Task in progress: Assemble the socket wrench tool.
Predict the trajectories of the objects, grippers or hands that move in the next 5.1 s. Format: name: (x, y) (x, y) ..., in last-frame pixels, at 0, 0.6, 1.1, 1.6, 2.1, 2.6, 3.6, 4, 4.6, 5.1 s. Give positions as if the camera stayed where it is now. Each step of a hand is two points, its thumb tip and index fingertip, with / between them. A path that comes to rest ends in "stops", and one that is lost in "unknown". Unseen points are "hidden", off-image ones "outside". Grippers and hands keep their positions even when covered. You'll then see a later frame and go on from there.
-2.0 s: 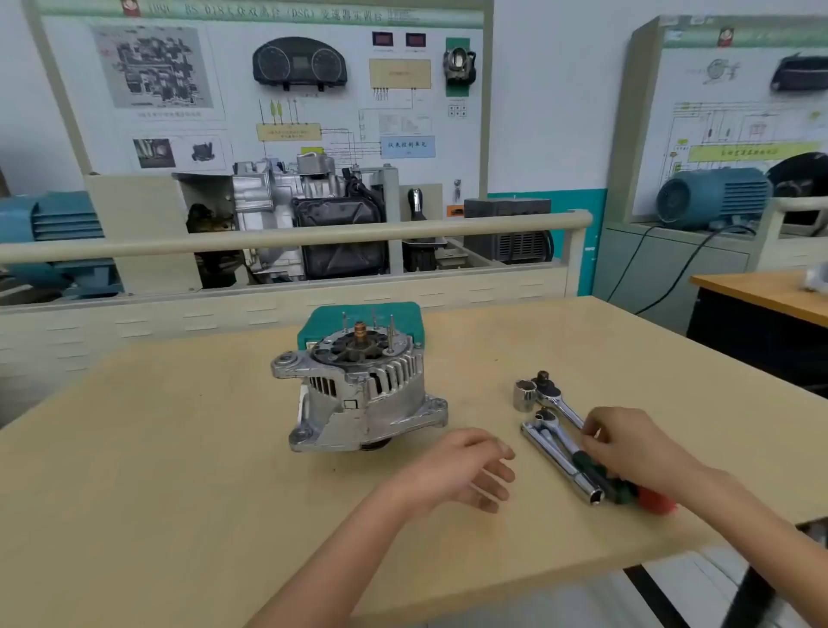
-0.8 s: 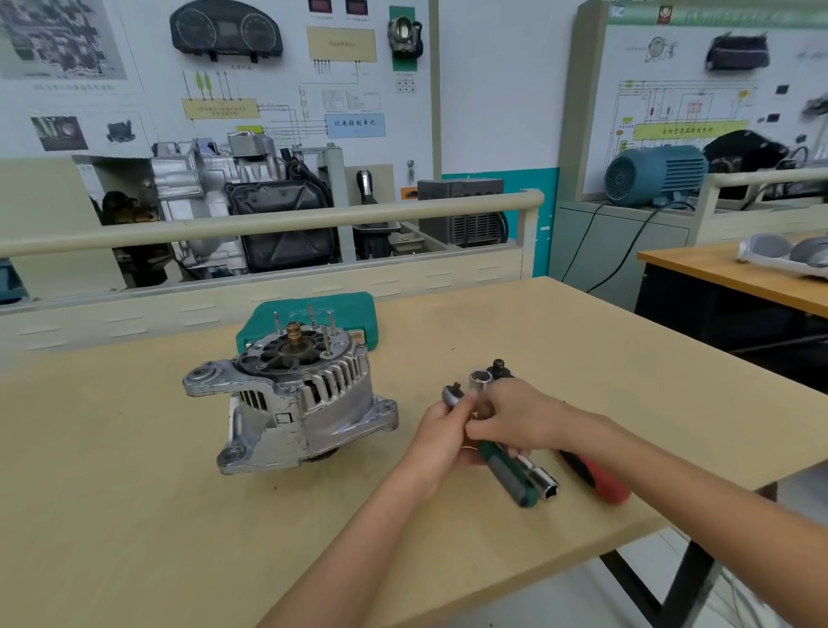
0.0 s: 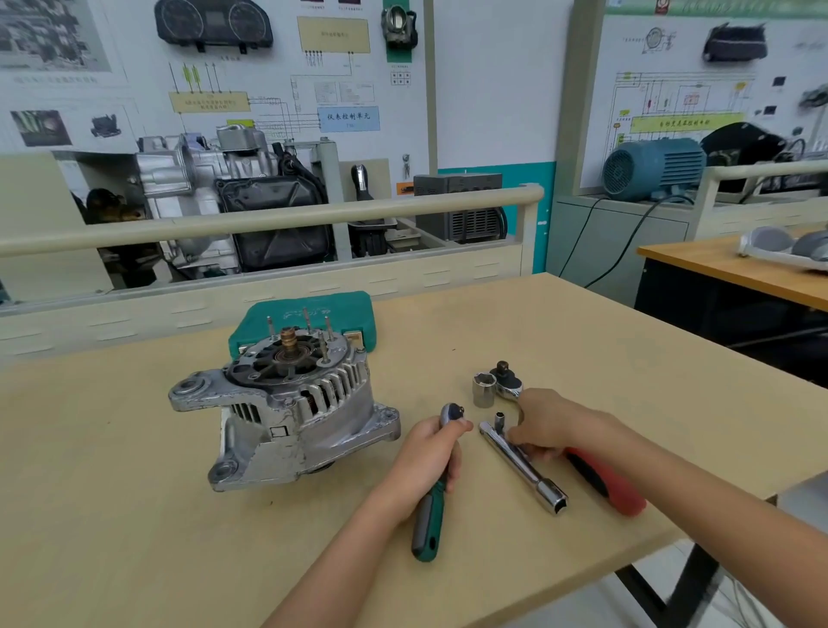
green-handled ratchet wrench: (437, 482) (428, 459) (422, 454) (419, 452) (416, 460) (408, 473) (402, 480) (403, 478) (395, 474) (350, 485)
short chrome extension bar: (512, 442) (477, 407) (465, 388) (465, 388) (468, 397) (456, 403) (437, 389) (435, 384) (438, 380) (404, 390)
small chrome socket: (499, 422) hidden hidden hidden hidden hidden (462, 383) (453, 390) (461, 377) (425, 387)
left hand: (463, 419)/(473, 431) (459, 403)/(451, 370) (452, 404)/(444, 388) (450, 408)/(448, 383) (446, 390)/(427, 351) (435, 386)/(428, 390) (417, 380)/(413, 397) (414, 374)/(410, 393) (416, 371)/(408, 388) (384, 375)/(377, 393)
right hand: (514, 434)/(524, 436) (472, 405)/(473, 410) (459, 385)/(459, 389) (463, 386)/(465, 397) (466, 371)/(459, 387) (486, 418)/(491, 406) (466, 381)/(452, 386) (453, 382)/(453, 394) (458, 367)/(460, 381) (423, 381)/(422, 391)

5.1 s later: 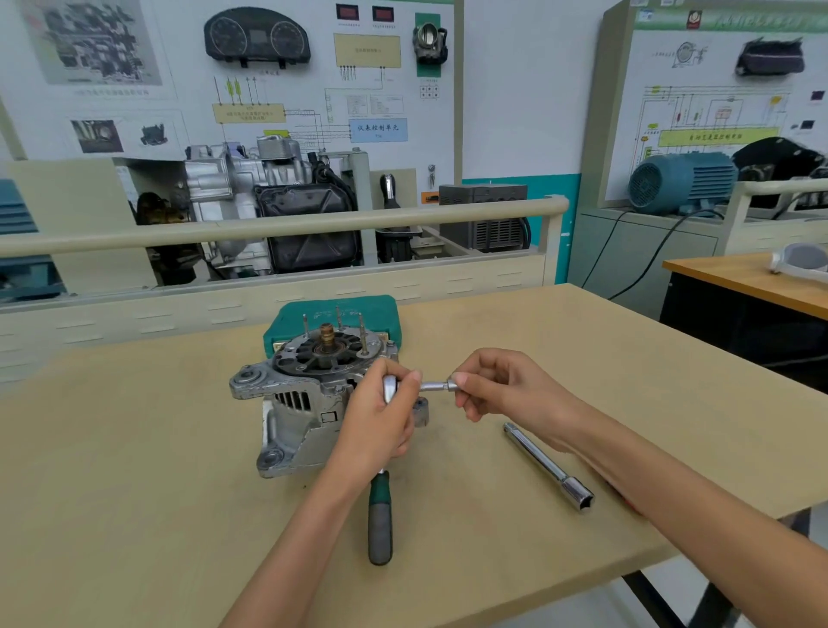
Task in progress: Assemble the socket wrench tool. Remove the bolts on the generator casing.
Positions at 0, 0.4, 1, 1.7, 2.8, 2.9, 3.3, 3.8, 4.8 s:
green-handled ratchet wrench: (382, 471) (365, 470) (453, 452) (487, 398) (451, 502) (453, 506) (468, 489) (466, 433) (423, 311)
short chrome extension bar: (433, 386) (397, 376) (407, 373) (419, 345) (396, 420) (396, 424) (401, 414) (397, 393) (360, 369)
small chrome socket: (453, 385) (412, 372) (387, 373) (395, 351) (367, 420) (368, 424) (371, 419) (367, 413) (356, 399)
silver generator (alternator): (327, 399) (327, 399) (327, 399) (330, 398) (323, 415) (321, 420) (321, 425) stops
left hand: (415, 371)/(409, 387) (387, 350)/(385, 375) (297, 340)/(293, 316) (253, 353)/(255, 339) (218, 362)/(285, 378) (210, 372)/(282, 387) (225, 369)/(221, 342) (391, 385)/(393, 365) (313, 416)/(310, 348)
right hand: (452, 378)/(451, 387) (410, 362)/(388, 397) (409, 350)/(416, 406) (428, 331)/(435, 347) (400, 414)/(420, 429) (400, 417)/(420, 434) (414, 403)/(415, 415) (398, 362)/(400, 370) (332, 329)/(348, 333)

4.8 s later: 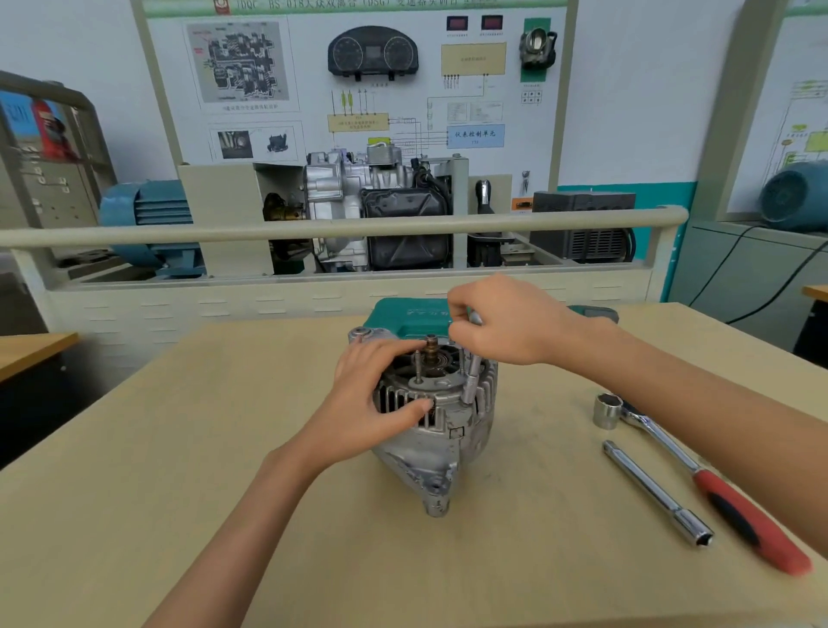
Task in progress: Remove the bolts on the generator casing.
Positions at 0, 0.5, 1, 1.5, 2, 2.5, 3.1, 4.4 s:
green-handled ratchet wrench: (543, 315) (493, 331) (513, 301) (487, 310) (520, 324) (480, 308) (524, 325) (477, 302)
short chrome extension bar: (475, 364) (431, 367) (443, 378) (441, 374) hidden hidden hidden (440, 381)
small chrome socket: (470, 391) (423, 387) (445, 401) (439, 404) hidden hidden hidden (440, 406)
left hand: (434, 401)/(432, 339) (439, 388)/(445, 383) (444, 383)/(457, 385) (445, 387)/(447, 392) (446, 389)/(438, 390) (434, 387)/(430, 395) (446, 394)/(446, 390) (443, 388)/(461, 386)
right hand: (451, 323)/(468, 328) (414, 336)/(428, 342) (407, 323)/(425, 331) (393, 314)/(427, 335) (397, 299)/(426, 319) (369, 316)/(402, 331) (400, 302)/(423, 305) (396, 329)/(427, 340)

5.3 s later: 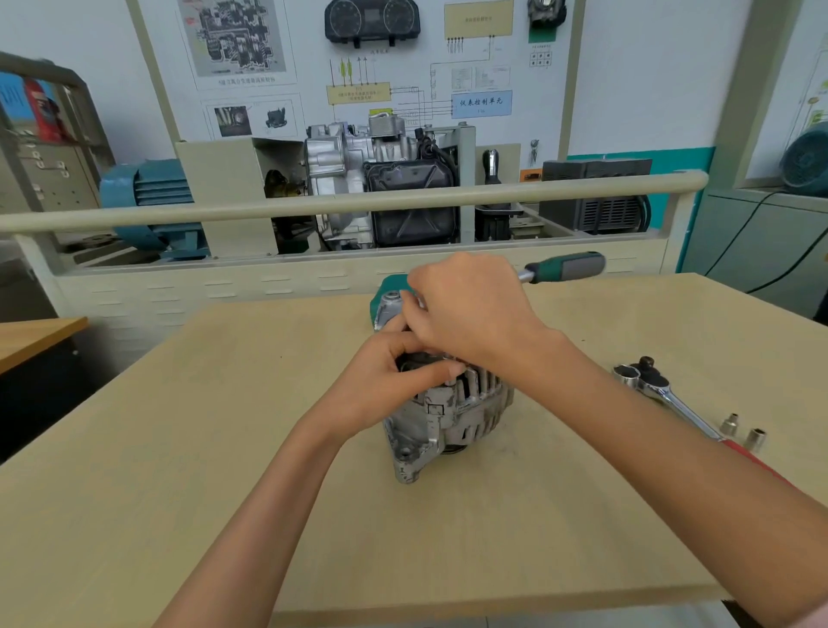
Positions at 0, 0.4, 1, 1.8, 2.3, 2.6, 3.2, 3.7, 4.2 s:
green-handled ratchet wrench: (521, 276) (461, 275) (545, 294) (543, 288) (511, 270) (481, 267) (517, 274) (482, 268) (541, 280)
left hand: (458, 367)/(468, 356) (453, 355)/(473, 354) (457, 364)/(465, 362) (463, 363)/(469, 353) (450, 353)/(467, 360) (452, 362)/(469, 363) (435, 348)/(454, 347) (448, 359)/(469, 361) (457, 365)/(455, 365)
right hand: (404, 284)/(432, 299) (384, 303)/(426, 306) (417, 280)/(439, 297) (416, 278)/(451, 298) (408, 306)/(433, 309) (394, 318)/(429, 313) (381, 288)/(415, 303) (378, 294)/(424, 316) (437, 278)/(441, 254)

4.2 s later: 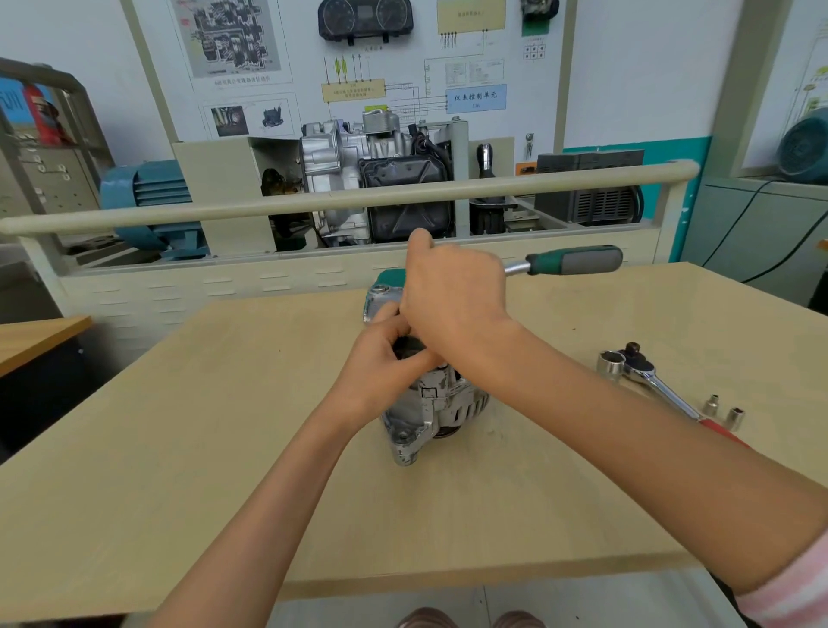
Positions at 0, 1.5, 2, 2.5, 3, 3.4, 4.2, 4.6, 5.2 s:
green-handled ratchet wrench: (521, 267) (454, 258) (518, 269) (458, 254) (523, 276) (471, 259) (534, 268) (460, 259) (488, 250)
left hand: (443, 350)/(439, 349) (437, 335)/(455, 337) (442, 348)/(443, 340) (444, 344)/(442, 355) (438, 347)/(448, 355) (441, 342)/(454, 336) (454, 342)/(453, 348) (447, 340)/(454, 340) (447, 338)/(456, 338)
right hand: (422, 267)/(426, 244) (369, 294)/(387, 302) (416, 268)/(423, 287) (369, 285)/(398, 299) (413, 273)/(415, 281) (371, 290)/(418, 293) (423, 261)/(436, 280) (381, 282)/(422, 288) (377, 281)/(419, 291)

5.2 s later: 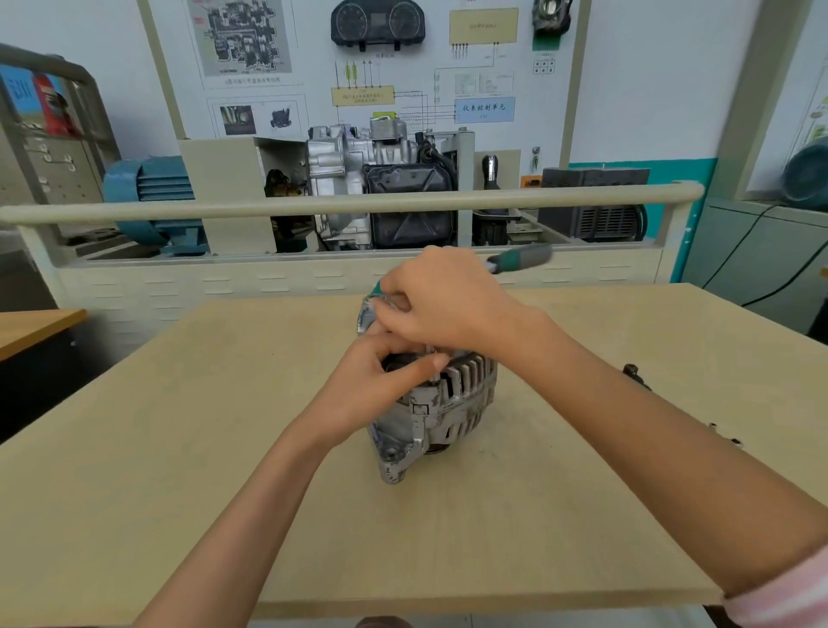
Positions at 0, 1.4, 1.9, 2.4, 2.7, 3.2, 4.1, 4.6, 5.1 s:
green-handled ratchet wrench: (486, 267) (523, 289) (530, 300) (470, 276) (535, 309) (469, 274) (540, 298) (467, 273) (520, 274)
left hand: (441, 354)/(450, 354) (446, 354)/(456, 373) (440, 360)/(450, 367) (448, 353)/(469, 361) (445, 360)/(458, 374) (444, 353)/(467, 358) (450, 357)/(463, 365) (445, 350)/(466, 359) (449, 355)/(459, 374)
right hand: (372, 292)/(414, 305) (395, 272)/(430, 294) (397, 272)/(421, 303) (384, 292)/(426, 304) (415, 276)/(426, 303) (377, 297)/(421, 306) (408, 275)/(428, 304) (373, 290)/(418, 304) (379, 273)/(420, 303)

